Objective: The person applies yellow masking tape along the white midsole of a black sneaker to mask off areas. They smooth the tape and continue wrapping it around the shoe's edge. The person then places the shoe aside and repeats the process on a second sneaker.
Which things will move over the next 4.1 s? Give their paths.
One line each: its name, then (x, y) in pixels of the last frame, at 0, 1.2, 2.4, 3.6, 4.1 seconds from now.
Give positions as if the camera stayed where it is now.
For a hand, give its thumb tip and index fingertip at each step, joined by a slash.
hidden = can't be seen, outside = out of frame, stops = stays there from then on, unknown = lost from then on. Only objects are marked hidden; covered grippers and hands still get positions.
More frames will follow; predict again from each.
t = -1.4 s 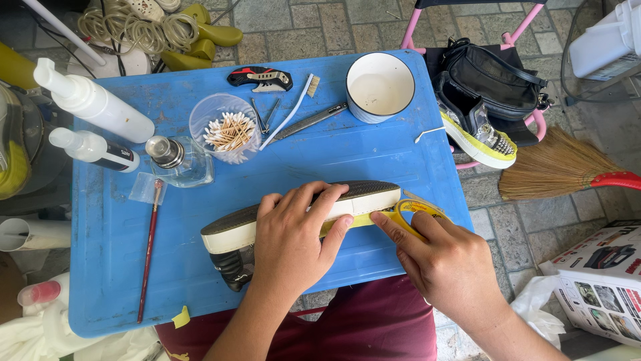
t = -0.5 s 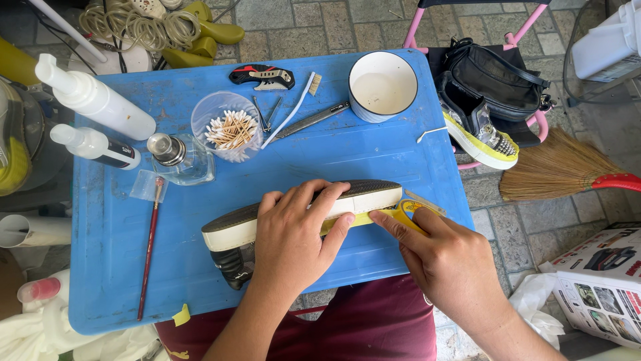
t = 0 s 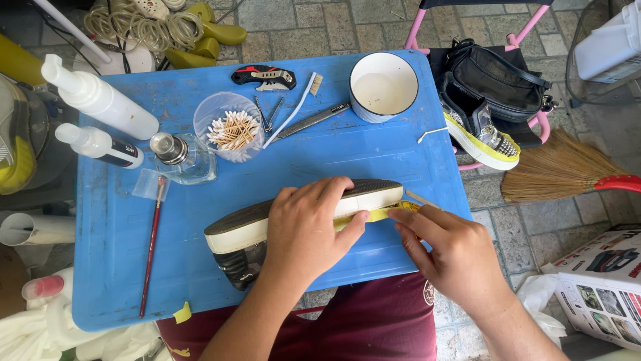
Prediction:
yellow masking tape roll: (419, 213) (421, 213) (410, 220) (403, 223) (414, 227)
clear plastic cup of cotton swabs: (230, 127) (230, 127) (239, 168) (84, 204) (84, 204)
left hand: (365, 212)/(347, 186) (360, 210)/(342, 184) (277, 179)/(235, 134) (101, 186)/(17, 176) (374, 217)/(376, 188)
right hand: (399, 232)/(391, 212) (403, 236)/(383, 205) (400, 237)/(384, 214) (397, 239)/(382, 216) (403, 248)/(387, 219)

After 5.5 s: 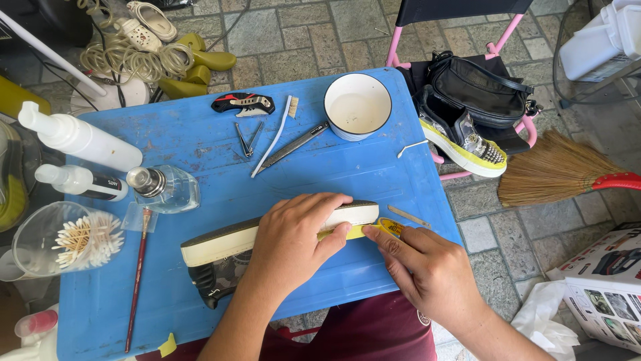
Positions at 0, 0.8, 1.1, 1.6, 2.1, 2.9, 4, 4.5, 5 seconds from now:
black studded sneaker with white midsole: (274, 246) (275, 246) (275, 246) (274, 246) (274, 245) (275, 244) (291, 295) outside outside
yellow masking tape roll: (395, 232) (391, 234) (392, 232) (399, 228) (394, 227) (389, 225) (414, 265) (416, 343) (396, 345)
left hand: (347, 224)/(344, 199) (347, 222)/(344, 198) (348, 222)/(345, 197) (348, 223)/(345, 199) (348, 223)/(344, 197) (322, 232)/(337, 194) (366, 259)/(381, 225) outside/(370, 286) (341, 359)/(363, 294)
right hand: (386, 259)/(368, 226) (382, 251)/(368, 223) (382, 253)/(368, 225) (384, 257)/(369, 225) (381, 251)/(369, 223) (380, 249)/(368, 223) (393, 282)/(416, 255) outside/(404, 351) outside/(384, 350)

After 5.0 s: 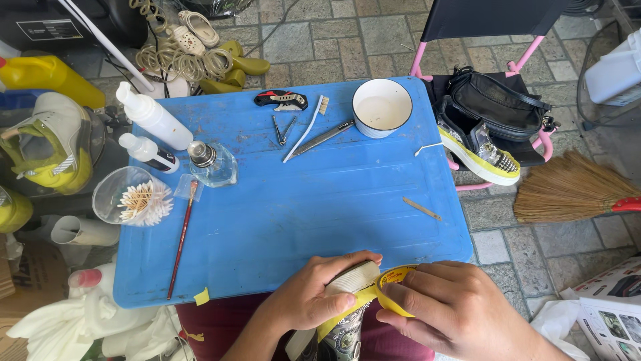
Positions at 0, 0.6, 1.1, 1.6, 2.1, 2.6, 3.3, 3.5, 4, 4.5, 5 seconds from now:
yellow masking tape roll: (403, 291) (404, 284) (407, 277) (407, 276) (407, 279) (406, 281) (402, 286) (399, 287) (391, 286) (384, 289) (384, 287)
left hand: (354, 300)/(376, 256) (351, 299)/(375, 259) (343, 302)/(374, 259) (348, 297)/(375, 258) (346, 301)/(373, 259) (345, 303)/(375, 259) (346, 303)/(377, 259) (346, 304)/(377, 259) (353, 293)/(374, 259) (347, 289)/(368, 261) (346, 287)/(367, 261)
right hand: (390, 324)/(392, 293) (385, 316)/(387, 285) (407, 321)/(384, 299) (402, 316)/(370, 285) (402, 319)/(370, 285) (402, 323)/(373, 290) (396, 316)/(373, 293) (398, 320)/(375, 295) (390, 315)/(369, 296) (375, 316)/(361, 292) (379, 314)/(363, 288)

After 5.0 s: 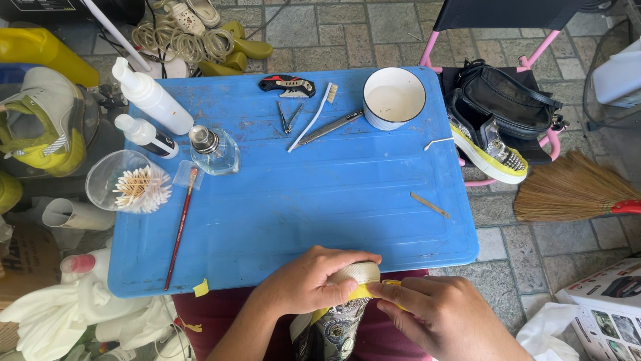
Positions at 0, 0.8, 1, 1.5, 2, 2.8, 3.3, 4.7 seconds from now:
black studded sneaker with white midsole: (335, 316) (334, 315) (329, 313) (317, 312) (314, 309) (312, 309) (312, 308) (307, 309)
yellow masking tape roll: (395, 287) (388, 290) (381, 293) (369, 289) (372, 295) (370, 291) hidden (364, 305)
left hand: (356, 286)/(378, 259) (355, 284)/(375, 262) (348, 281)/(362, 262) (327, 287)/(349, 264) (325, 283)/(346, 261) (333, 281)/(343, 263) (325, 279)/(338, 263) (328, 285)/(327, 261)
right hand: (388, 314)/(373, 287) (386, 311)/(371, 288) (373, 311)/(360, 284) (359, 314)/(347, 285) (359, 306)/(345, 282) (356, 303)/(344, 279) (354, 309)/(344, 282) (353, 313)/(340, 284)

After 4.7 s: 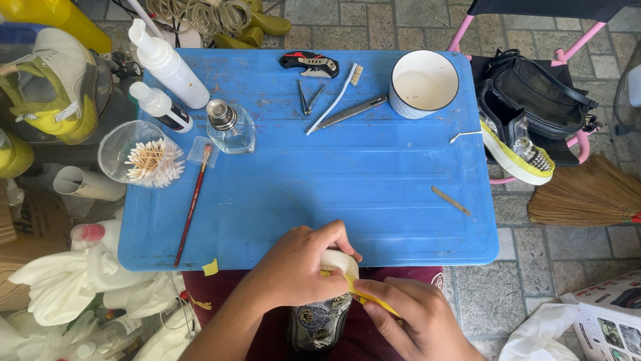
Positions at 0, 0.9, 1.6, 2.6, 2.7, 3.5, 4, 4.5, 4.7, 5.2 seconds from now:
black studded sneaker with white midsole: (322, 303) (321, 302) (318, 304) (335, 245) (335, 231) (348, 185) stops
yellow masking tape roll: (381, 304) (371, 294) hidden (390, 175) (372, 159) (338, 223) (341, 230) (354, 230) (352, 227) (359, 218)
left hand: (344, 280)/(345, 255) (337, 277)/(339, 253) (344, 279)/(339, 253) (289, 185)/(296, 165) (278, 177)/(281, 155) (294, 231)/(293, 211) (299, 233)/(298, 209) (303, 233)/(300, 212) stops
right hand: (369, 311)/(358, 280) (361, 310)/(345, 277) (358, 309)/(344, 279) (409, 191)/(395, 174) (396, 168)/(380, 159) (327, 206)/(347, 198) (340, 206)/(341, 196) (353, 211)/(348, 196) (356, 216)/(335, 195) (349, 200)/(351, 188)

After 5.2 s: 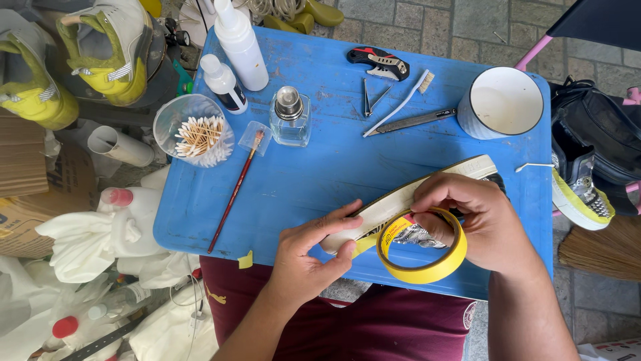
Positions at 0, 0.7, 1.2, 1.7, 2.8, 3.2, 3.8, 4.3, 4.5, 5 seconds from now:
yellow masking tape roll: (422, 245) (429, 233) (432, 229) (431, 226) (430, 228) (427, 226) (434, 240) (425, 236) (423, 235) (418, 240)
left hand: (355, 244)/(359, 222) (339, 248)/(354, 218) (355, 243)/(355, 215) (355, 239)/(357, 215) (361, 234)/(355, 221) (357, 233)/(356, 216) (346, 240)/(354, 218) (357, 237)/(354, 216) (356, 235)/(354, 216) (360, 230)/(354, 217)
right hand: (412, 223)/(417, 211) (424, 215)/(420, 201) (432, 214)/(417, 202) (432, 211)/(417, 201) (433, 212)/(416, 203) (431, 208)/(418, 198) (437, 202)/(425, 200) (438, 206)/(426, 196) (438, 205)/(425, 197) (435, 209)/(425, 199)

